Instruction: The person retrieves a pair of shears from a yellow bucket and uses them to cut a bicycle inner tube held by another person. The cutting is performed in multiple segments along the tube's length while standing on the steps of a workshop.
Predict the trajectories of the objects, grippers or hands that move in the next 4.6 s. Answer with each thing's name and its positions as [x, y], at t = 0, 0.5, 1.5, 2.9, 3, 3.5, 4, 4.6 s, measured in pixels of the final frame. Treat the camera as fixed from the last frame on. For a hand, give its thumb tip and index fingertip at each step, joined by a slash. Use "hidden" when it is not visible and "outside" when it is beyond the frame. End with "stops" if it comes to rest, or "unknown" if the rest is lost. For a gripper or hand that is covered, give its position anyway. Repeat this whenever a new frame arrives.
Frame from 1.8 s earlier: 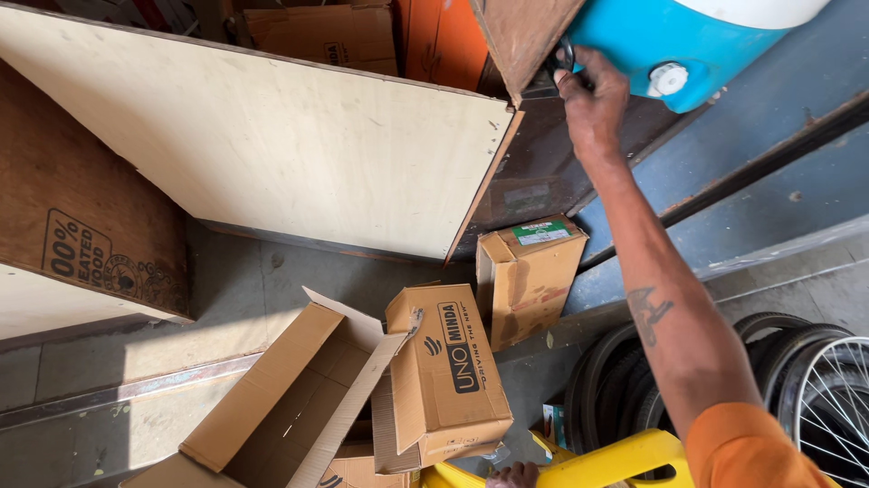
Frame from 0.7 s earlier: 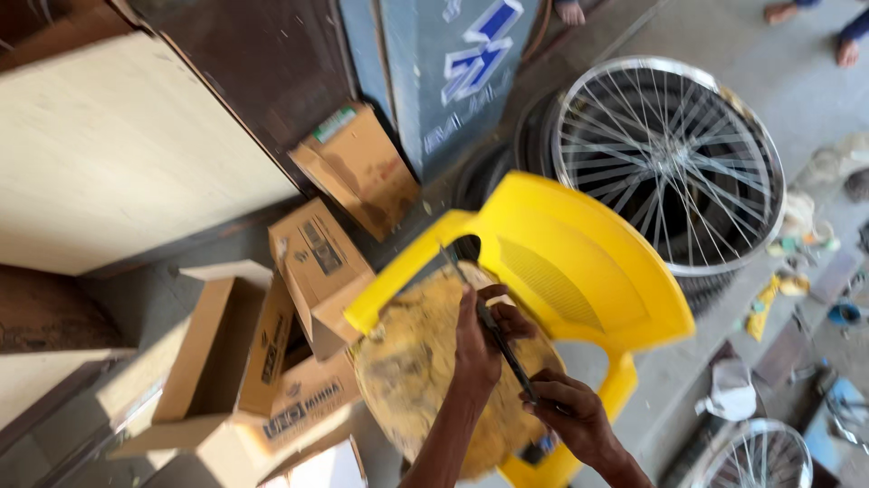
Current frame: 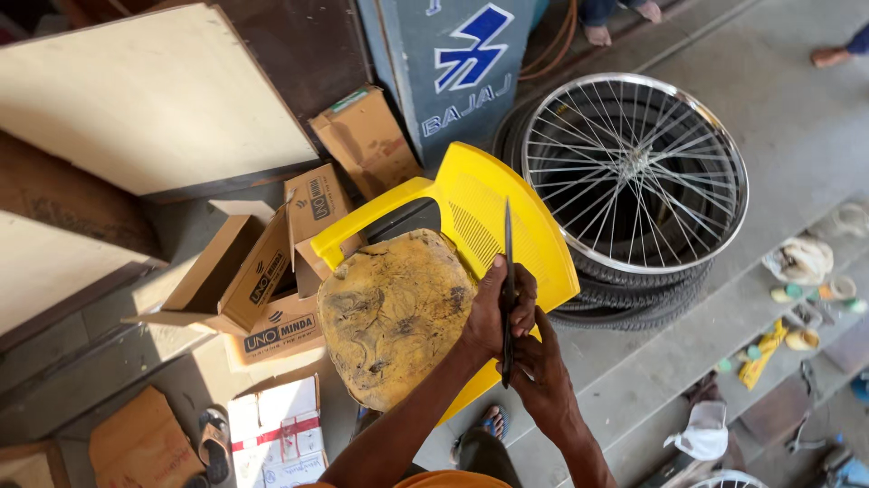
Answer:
large black metal shears: [508, 291] [484, 284] [676, 358] hidden hidden outside outside outside
left hand: [492, 255]/[527, 292] [455, 240]/[503, 278] [675, 302]/[677, 315] [649, 175]/[633, 182] [693, 148]/[676, 157] outside outside outside
right hand: [508, 370]/[537, 310] [465, 359]/[505, 309] [661, 416]/[719, 379] outside outside outside outside outside

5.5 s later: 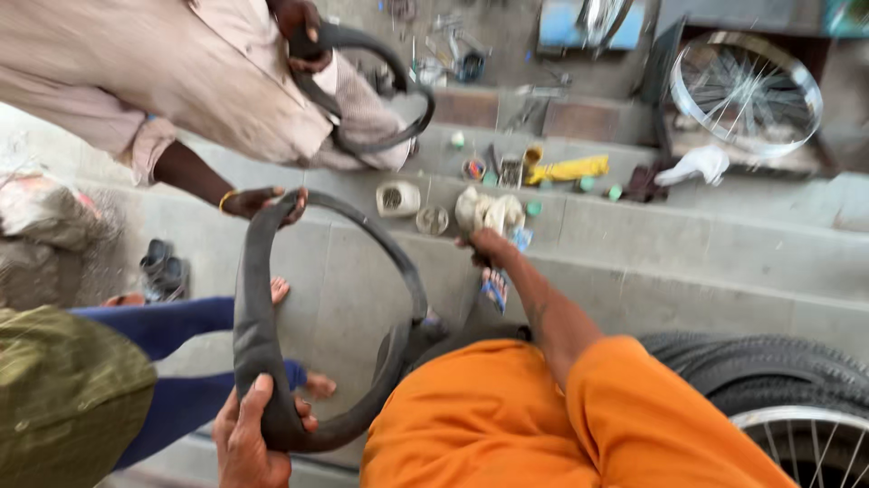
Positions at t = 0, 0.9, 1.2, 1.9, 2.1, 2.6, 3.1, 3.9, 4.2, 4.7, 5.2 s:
large black metal shears: hidden [447, 301] [451, 310] [426, 279] [427, 278] [429, 287] [327, 336] [92, 347] [55, 310] outside [27, 192]
black bicycle inner tube: [255, 319] [210, 295] [158, 333] [141, 353] [140, 350] [131, 350] [52, 363] [0, 332] outside outside [1, 179]
left hand: [262, 379]/[276, 372] [238, 323]/[256, 325] [184, 363]/[197, 368] [154, 439]/[169, 444] [158, 433]/[173, 440] [155, 425]/[173, 424] [81, 391]/[105, 379] [29, 351]/[53, 342] outside/[7, 314] outside outside
right hand: [455, 238]/[472, 246] [446, 369]/[451, 311] [442, 333]/[453, 320] [412, 272]/[422, 277] [412, 271]/[423, 277] [416, 286]/[428, 292] [337, 405]/[343, 352] [123, 392]/[145, 350] [90, 351]/[111, 320] [6, 276]/[49, 261] [26, 232]/[59, 213]

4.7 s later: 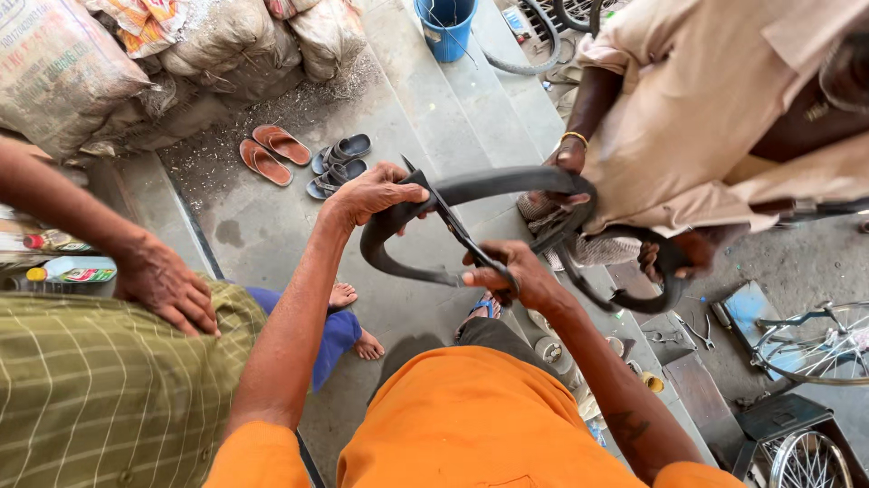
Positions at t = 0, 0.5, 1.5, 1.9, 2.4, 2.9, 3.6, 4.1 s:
large black metal shears: [458, 230] [494, 186] [460, 105] [445, 67] [427, 58] [460, 57] [481, 53] [477, 57]
black bicycle inner tube: [468, 186] [462, 116] [464, 36] [413, 6] [434, 30] [479, 11] outside [514, 39]
left hand: [423, 195]/[421, 204] [441, 112]/[440, 111] [495, 20]/outside [460, 8]/outside [435, 11]/outside [479, 12]/[481, 5] [487, 17]/[487, 8] [464, 4]/[466, 5]
right hand: [466, 282]/[468, 268] [480, 233]/[489, 218] [446, 137]/[435, 141] [440, 95]/[424, 104] [413, 87]/[411, 97] [432, 85]/[436, 96] [458, 80]/[459, 90] [455, 88]/[461, 98]

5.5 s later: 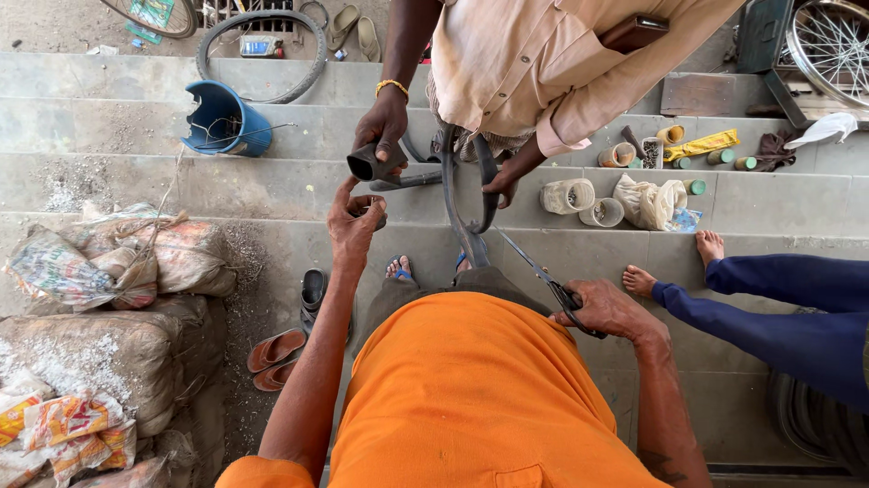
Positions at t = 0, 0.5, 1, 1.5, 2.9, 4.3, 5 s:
large black metal shears: [546, 278] [542, 299] [547, 389] [554, 379] [509, 317] [507, 332] [516, 350]
small black rubber tube piece: [367, 211] [398, 264] [466, 257] hidden hidden hidden hidden
left hand: [379, 203]/[359, 177] [396, 233]/[400, 245] [483, 237]/[472, 252] [622, 174]/[631, 174] [326, 172]/[330, 160] [395, 216]/[422, 240] [390, 189]/[438, 207]
right hand: [553, 316]/[580, 310] [533, 339]/[563, 345] [527, 404]/[532, 419] [538, 388]/[535, 403] [491, 331]/[493, 343] [493, 346]/[497, 357] [499, 370]/[501, 380]

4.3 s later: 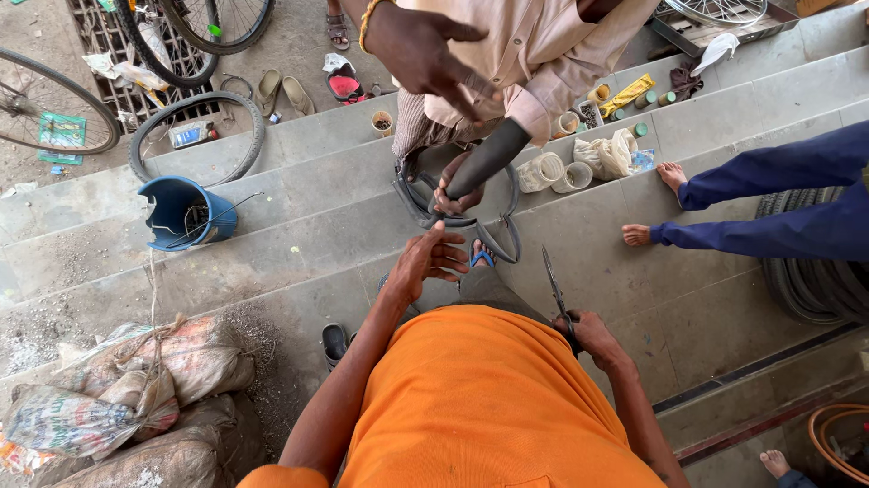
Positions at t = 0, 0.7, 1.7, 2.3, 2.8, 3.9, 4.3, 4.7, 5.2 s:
large black metal shears: [559, 301] [574, 315] [521, 339] [556, 370] [553, 370] [574, 378] [579, 396] [584, 384] [582, 370]
black bicycle inner tube: [486, 160] [486, 160] [434, 220] [558, 319] [588, 382] [668, 397] [816, 466] [683, 356] [706, 366]
left hand: [438, 223]/[461, 240] [423, 200]/[464, 205] [465, 247]/[470, 263] [492, 277]/[494, 293] [512, 314]/[516, 325] [542, 361]/[540, 369] [508, 274]/[510, 278] [534, 236]/[530, 262] [540, 247]/[530, 276]
right hand: [553, 318]/[558, 329] [569, 338]/[572, 348] [553, 385]/[528, 381] [590, 421]/[557, 408] [584, 415]/[546, 403] [585, 404]/[554, 396] [575, 412]/[555, 397] [579, 415]/[554, 392] [583, 412]/[562, 406]

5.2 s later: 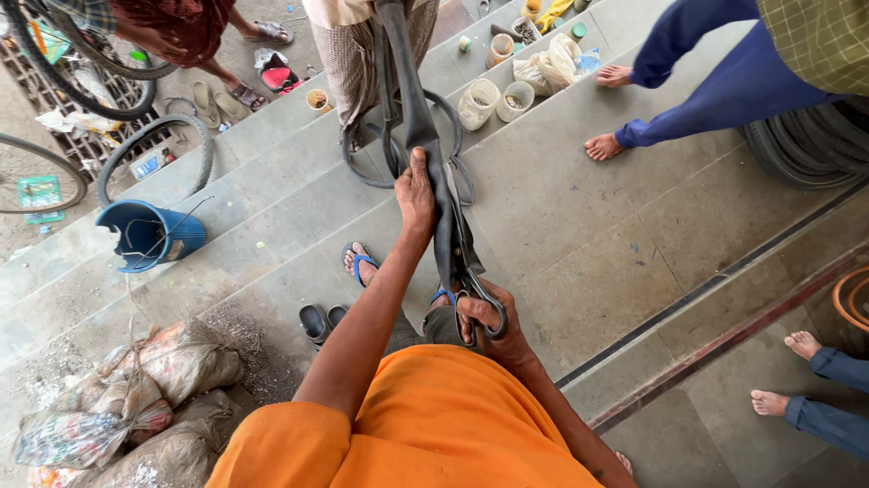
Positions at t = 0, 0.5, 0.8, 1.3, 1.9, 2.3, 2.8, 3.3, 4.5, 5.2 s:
large black metal shears: [463, 258] [469, 246] [480, 236] [491, 239] [467, 226] [461, 217] [448, 227] [475, 205] [478, 168] [447, 164]
black bicycle inner tube: [432, 163] [440, 153] [446, 150] [457, 164] [436, 184] [427, 170] [416, 169] [449, 159] [448, 134] [451, 63]
left hand: [419, 151]/[426, 187] [438, 172]/[449, 206] [438, 163]/[448, 193] [456, 182]/[463, 208] [442, 216]/[452, 242] [434, 238]/[433, 250] [403, 130]/[399, 127] [445, 144]/[445, 167] [445, 196]/[444, 219] [441, 67]/[434, 99]
right hand: [465, 297]/[457, 301] [483, 288]/[460, 284] [506, 281]/[465, 272] [501, 276]/[476, 280] [479, 265]/[465, 266] [464, 256]/[459, 262] [443, 280]/[448, 269] [470, 252]/[470, 244] [496, 183]/[476, 195] [442, 199]/[432, 199]

